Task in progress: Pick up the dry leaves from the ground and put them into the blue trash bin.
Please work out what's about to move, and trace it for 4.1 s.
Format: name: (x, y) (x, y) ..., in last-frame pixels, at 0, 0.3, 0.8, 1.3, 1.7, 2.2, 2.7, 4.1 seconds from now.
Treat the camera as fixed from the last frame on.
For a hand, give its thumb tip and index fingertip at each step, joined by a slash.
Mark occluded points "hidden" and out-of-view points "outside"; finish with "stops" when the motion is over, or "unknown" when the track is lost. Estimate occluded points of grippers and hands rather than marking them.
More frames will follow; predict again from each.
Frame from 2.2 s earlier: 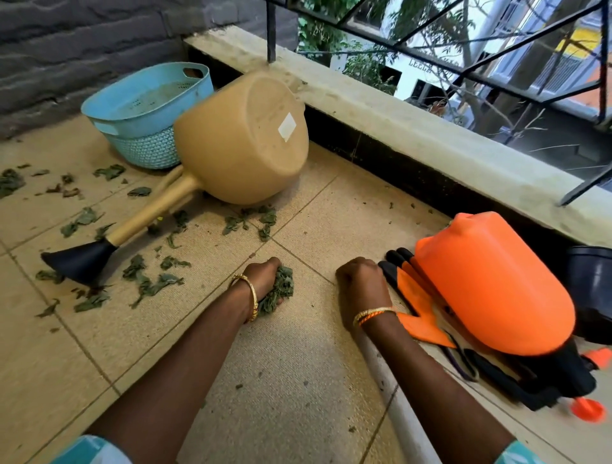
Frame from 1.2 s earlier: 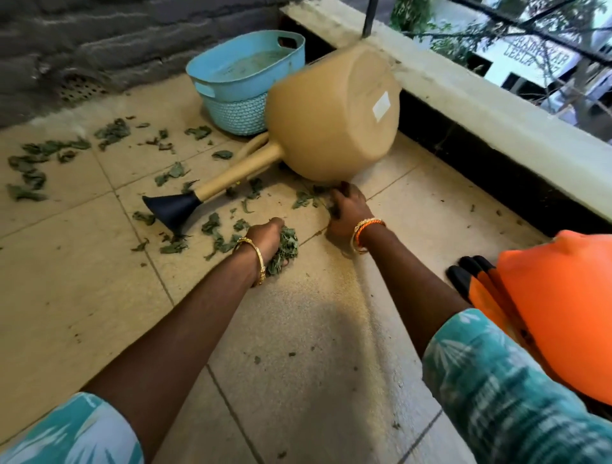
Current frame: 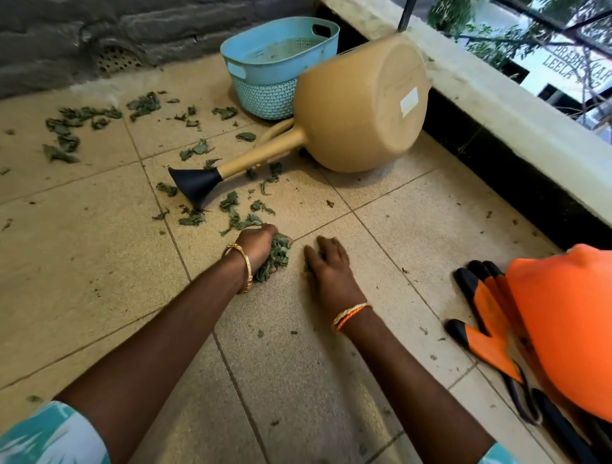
tan watering can: (354, 110) (354, 110) (354, 110) (350, 106) (444, 156) (490, 184) (506, 154) (506, 154)
large bunch of dry leaves: (275, 255) (287, 263) (267, 243) (227, 177) (230, 143) (272, 133) (302, 98) (148, 204)
left hand: (273, 226)/(276, 240) (289, 231)/(289, 251) (260, 218)/(272, 236) (217, 145)/(230, 168) (235, 121)/(239, 137) (276, 113)/(278, 134) (300, 58)/(289, 88) (142, 183)/(131, 199)
right hand: (308, 272)/(309, 247) (324, 248)/(317, 238) (294, 223)/(280, 209) (291, 153)/(286, 153) (365, 188)/(369, 193) (412, 202)/(445, 232) (373, 52)/(383, 58) (220, 201)/(227, 187)

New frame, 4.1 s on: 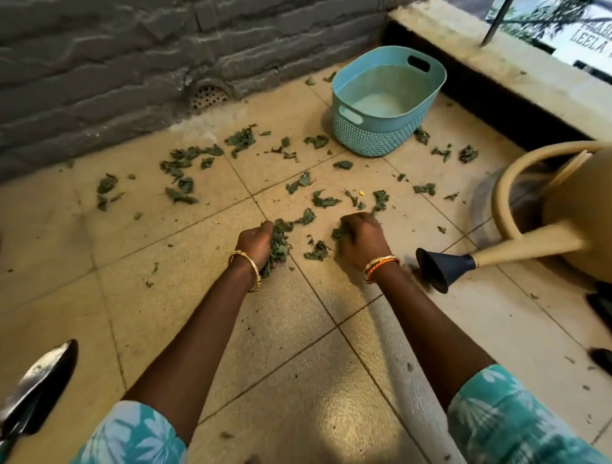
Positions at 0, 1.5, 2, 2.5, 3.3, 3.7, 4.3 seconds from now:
large bunch of dry leaves: (278, 243) (244, 256) (266, 171) hidden hidden hidden hidden
small bunch of dry leaves: (339, 232) (300, 245) (386, 153) hidden hidden hidden hidden
left hand: (268, 223)/(267, 240) (234, 233)/(246, 250) (247, 124)/(266, 162) unknown
right hand: (339, 235)/(340, 219) (301, 250)/(306, 243) (364, 125)/(365, 122) unknown

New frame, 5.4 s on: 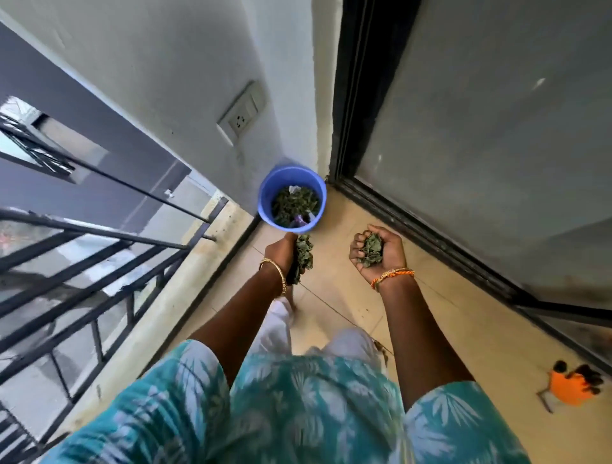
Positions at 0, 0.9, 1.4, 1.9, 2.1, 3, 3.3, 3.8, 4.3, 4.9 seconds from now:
large bunch of dry leaves: (303, 255) (283, 202) hidden hidden hidden hidden hidden hidden hidden hidden
small bunch of dry leaves: (372, 249) (298, 202) hidden hidden hidden hidden hidden hidden hidden hidden
left hand: (295, 233)/(306, 246) (274, 203)/(277, 208) (282, 224)/(283, 224) (325, 324)/(339, 289) (359, 434)/(386, 395) outside outside outside outside outside
right hand: (361, 227)/(365, 234) (314, 204)/(307, 203) (323, 221)/(317, 233) (358, 353)/(381, 349) outside outside outside outside outside outside

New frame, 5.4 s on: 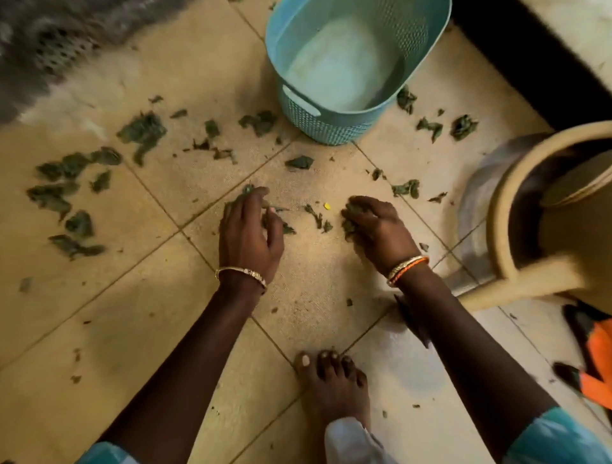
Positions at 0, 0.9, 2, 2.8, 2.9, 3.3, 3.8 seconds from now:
handful of dry leaf scraps: hidden (334, 233) (336, 221) (321, 194) (319, 189) (335, 212) (356, 238)
left hand: (270, 208)/(267, 194) (346, 209)/(341, 222) (339, 184)/(357, 216) (334, 164)/(328, 180) (332, 159)/(328, 178) (346, 179)/(362, 203) (363, 210)/(367, 224)
right hand: (357, 228)/(348, 209) (400, 202)/(408, 188) (375, 194)/(365, 180) (413, 127)/(441, 106) (412, 127)/(420, 114) (410, 157)/(406, 146) (381, 232)/(388, 196)

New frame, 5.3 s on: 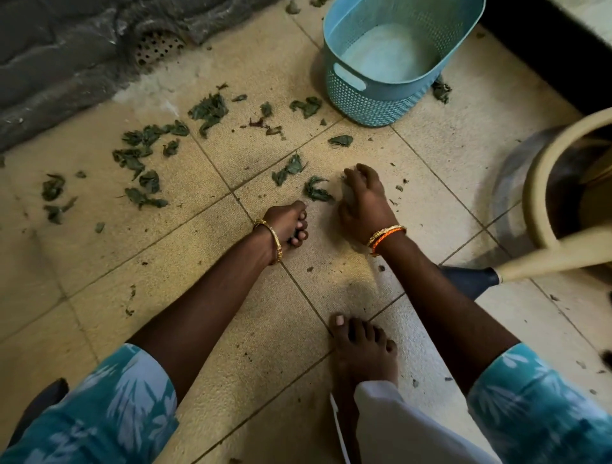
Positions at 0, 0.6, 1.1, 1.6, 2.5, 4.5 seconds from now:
handful of dry leaf scraps: (295, 226) (287, 227) (295, 229) (299, 236) (242, 214) hidden
left hand: (305, 205)/(301, 215) (296, 207)/(290, 217) (297, 208)/(308, 217) (306, 204)/(319, 217) (250, 189)/(240, 200) unknown
right hand: (343, 201)/(350, 168) (352, 210)/(342, 205) (354, 242)/(341, 216) (323, 219)/(310, 211) (282, 178)/(307, 142) unknown

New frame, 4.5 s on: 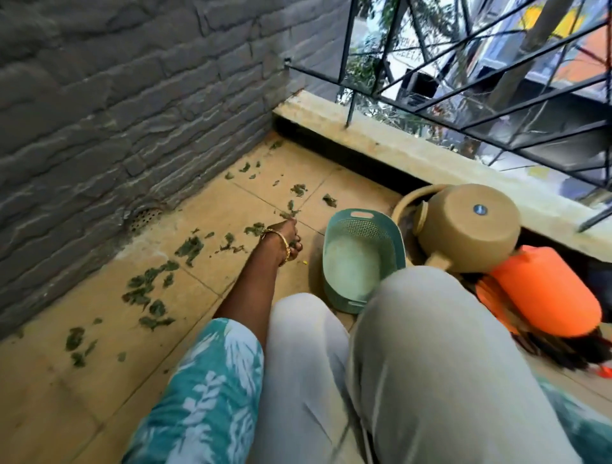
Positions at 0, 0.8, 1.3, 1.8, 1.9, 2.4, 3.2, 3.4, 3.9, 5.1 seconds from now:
handful of dry leaf scraps: hidden (268, 229) (276, 235) (281, 229) (277, 230) (253, 238) (266, 231) (265, 224) (262, 229) (244, 232)

